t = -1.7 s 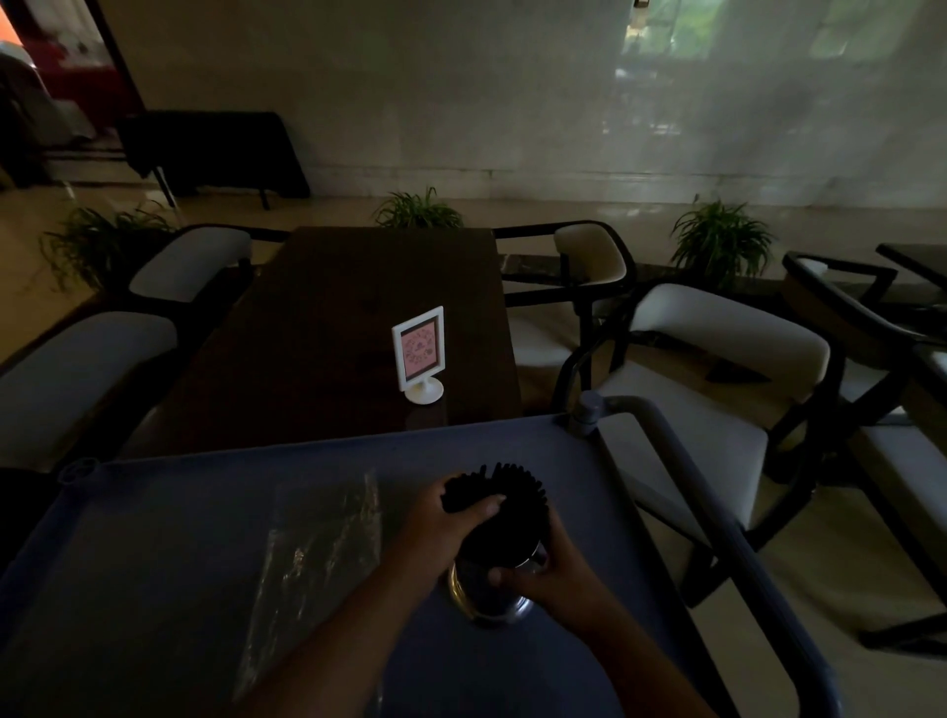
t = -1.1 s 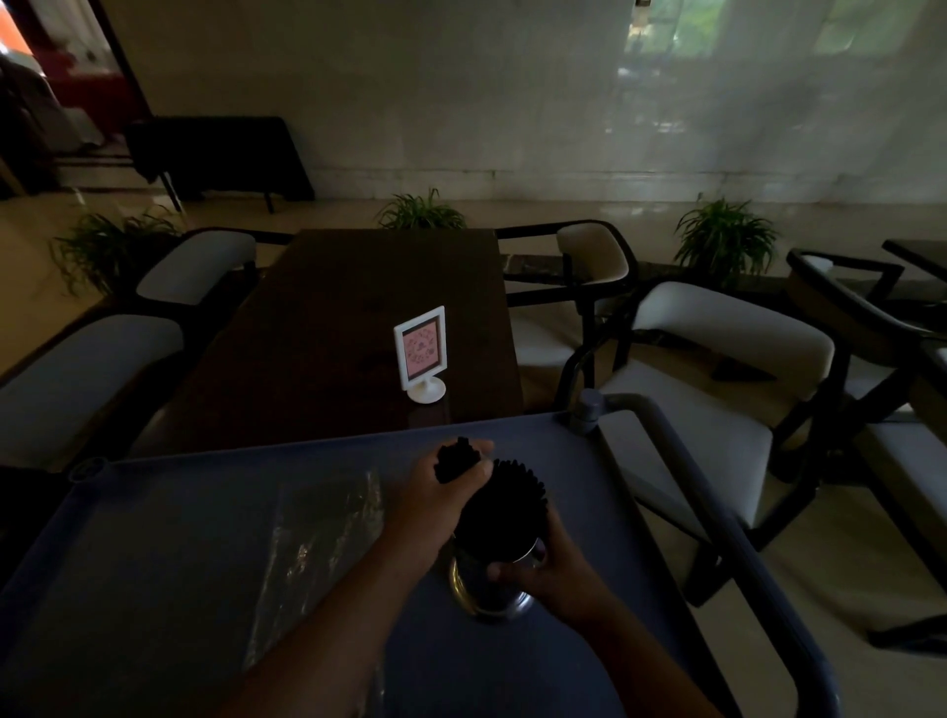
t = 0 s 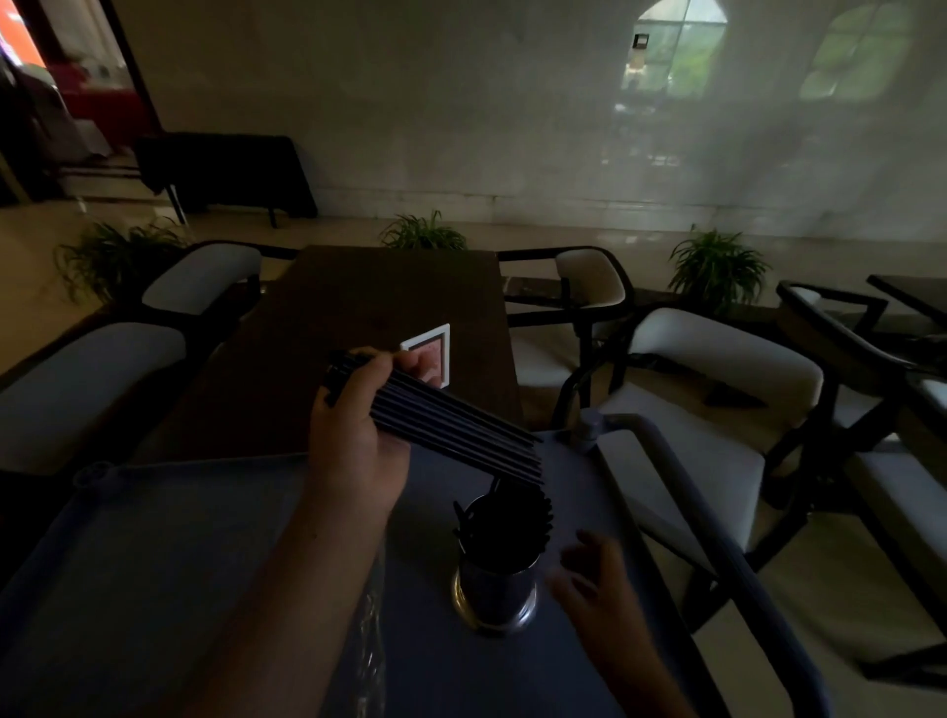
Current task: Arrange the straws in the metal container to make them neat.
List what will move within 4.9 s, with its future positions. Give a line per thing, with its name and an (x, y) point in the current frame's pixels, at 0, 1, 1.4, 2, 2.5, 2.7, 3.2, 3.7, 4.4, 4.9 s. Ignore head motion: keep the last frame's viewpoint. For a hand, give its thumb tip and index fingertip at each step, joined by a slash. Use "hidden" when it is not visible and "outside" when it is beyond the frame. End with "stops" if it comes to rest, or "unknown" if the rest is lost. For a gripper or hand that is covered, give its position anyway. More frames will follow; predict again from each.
bunch of black straws: (436, 419) (510, 468) (569, 476) (526, 492) (508, 514) (504, 517) (508, 525) (507, 515) (501, 503) (503, 501)
left hand: (397, 360)/(399, 358) (430, 432)/(445, 419) (421, 469)/(432, 459) (467, 507)/(466, 488) (469, 514)/(483, 499) (474, 510)/(482, 491) (498, 586)/(484, 510) (508, 543)/(498, 486) (506, 522)/(497, 483) (510, 528)/(496, 476)
right hand: (541, 579)/(567, 537) (588, 427)/(574, 424) (599, 431)/(599, 429) (515, 473)/(519, 464) (483, 526)/(500, 479) (509, 530)/(543, 469) (513, 582)/(529, 517) (500, 529)/(501, 505) (496, 503)/(498, 491) (495, 506)/(503, 482)

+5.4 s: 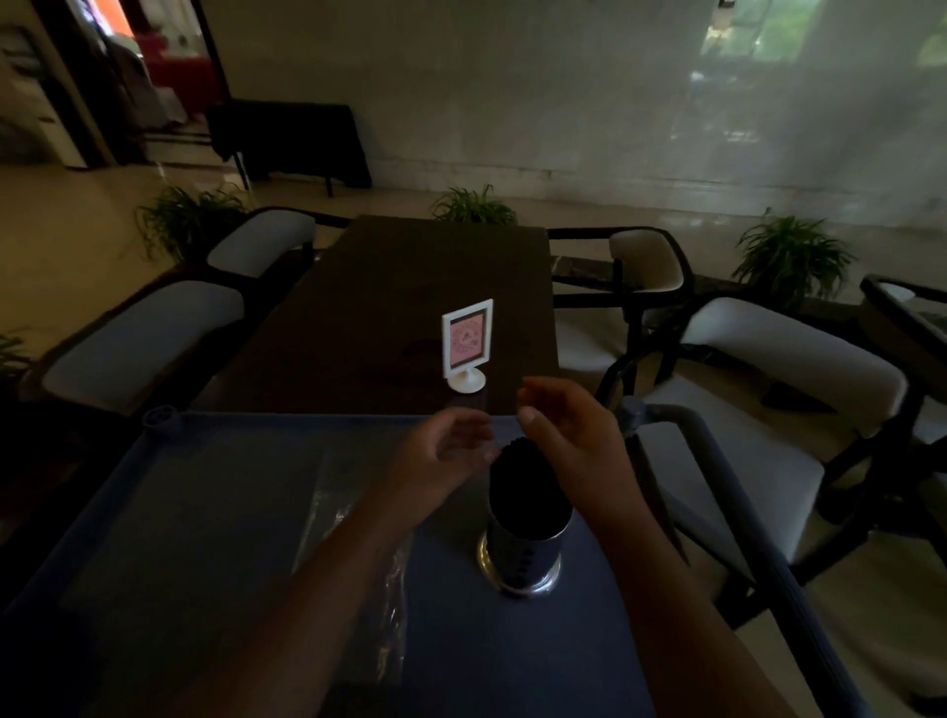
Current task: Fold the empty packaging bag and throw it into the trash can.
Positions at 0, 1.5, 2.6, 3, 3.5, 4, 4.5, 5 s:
clear plastic packaging bag: (352, 560) (355, 552) (327, 378) (331, 432) (332, 434) (336, 418) (330, 419) (339, 412)
left hand: (493, 452)/(492, 420) (307, 549)/(300, 554) (242, 395)/(254, 382) (244, 393)/(255, 396) (264, 392)/(266, 362) (267, 390)/(263, 352) (263, 396)/(265, 407) (250, 386)/(273, 376)
right hand: (519, 411)/(525, 382) (399, 542)/(402, 543) (399, 398)/(376, 386) (377, 401)/(379, 392) (384, 410)/(386, 347) (387, 401)/(381, 397) (389, 403)/(380, 404) (416, 385)/(394, 370)

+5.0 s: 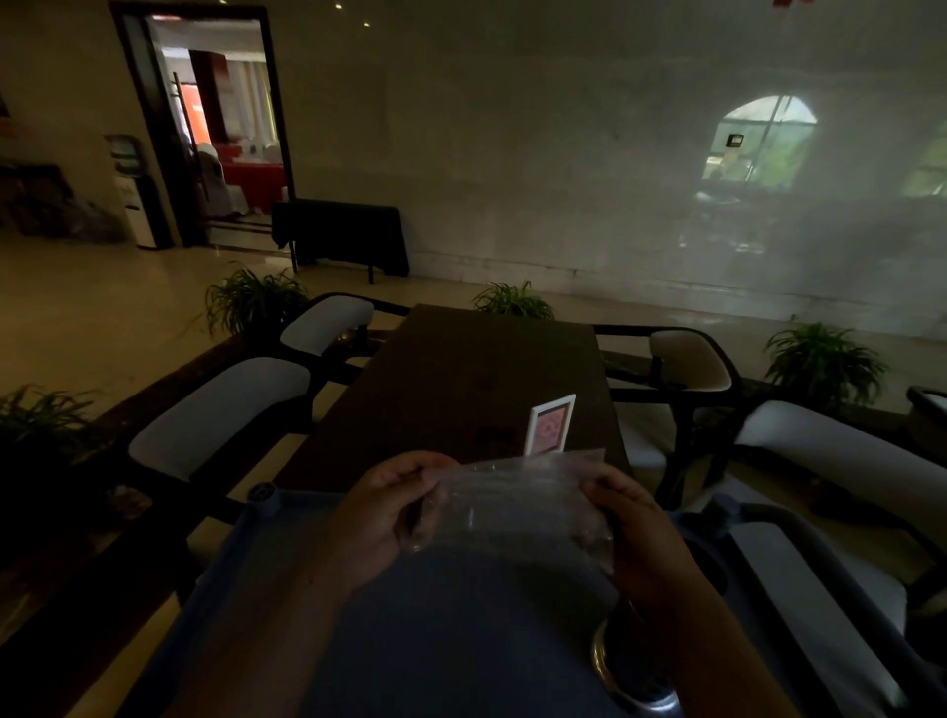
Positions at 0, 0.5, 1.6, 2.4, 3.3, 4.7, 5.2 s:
clear plastic packaging bag: (513, 506) (502, 541) (480, 576) (500, 560) (516, 549) (509, 565) (495, 570)
left hand: (440, 476)/(454, 467) (436, 489)/(447, 513) (484, 568)/(488, 553) (497, 542)/(499, 529) (481, 538)/(495, 512) (471, 507)/(491, 523) (486, 553)/(481, 540)
right hand: (587, 484)/(560, 467) (566, 485)/(550, 505) (520, 500)/(520, 467) (515, 548)/(503, 546) (533, 541)/(525, 539) (553, 542)/(549, 542) (535, 536)/(517, 543)

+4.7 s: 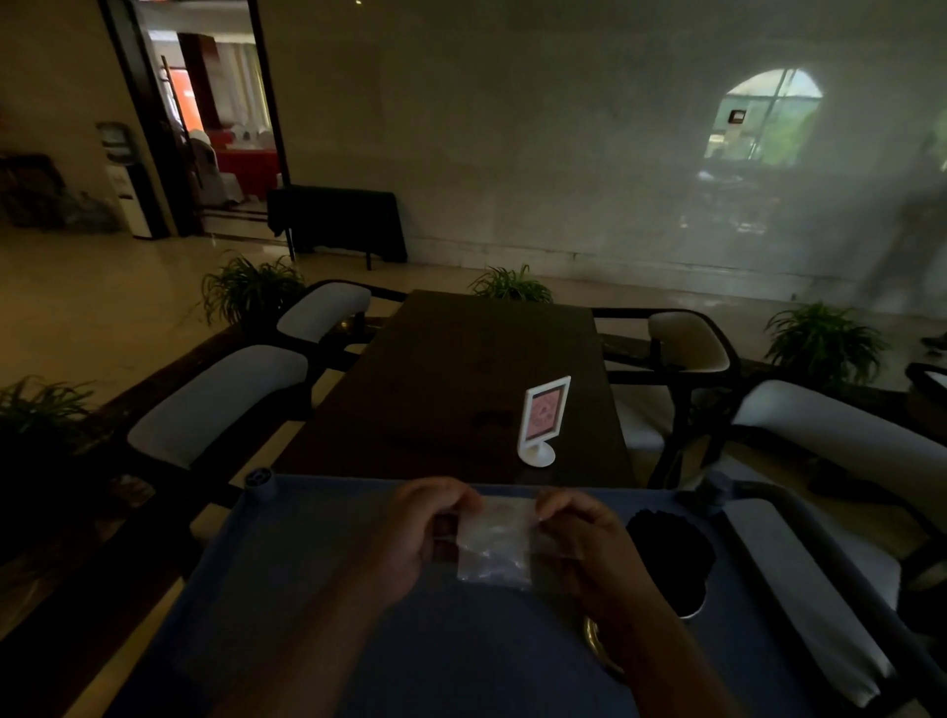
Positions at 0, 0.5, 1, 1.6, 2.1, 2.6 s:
clear plastic packaging bag: (497, 542) (484, 547) (454, 597) outside hidden hidden
left hand: (460, 487)/(479, 501) (475, 531)/(470, 518) (446, 581)/(444, 528) outside unknown
right hand: (541, 519)/(536, 519) (523, 513)/(507, 521) (467, 592)/(484, 530) outside unknown

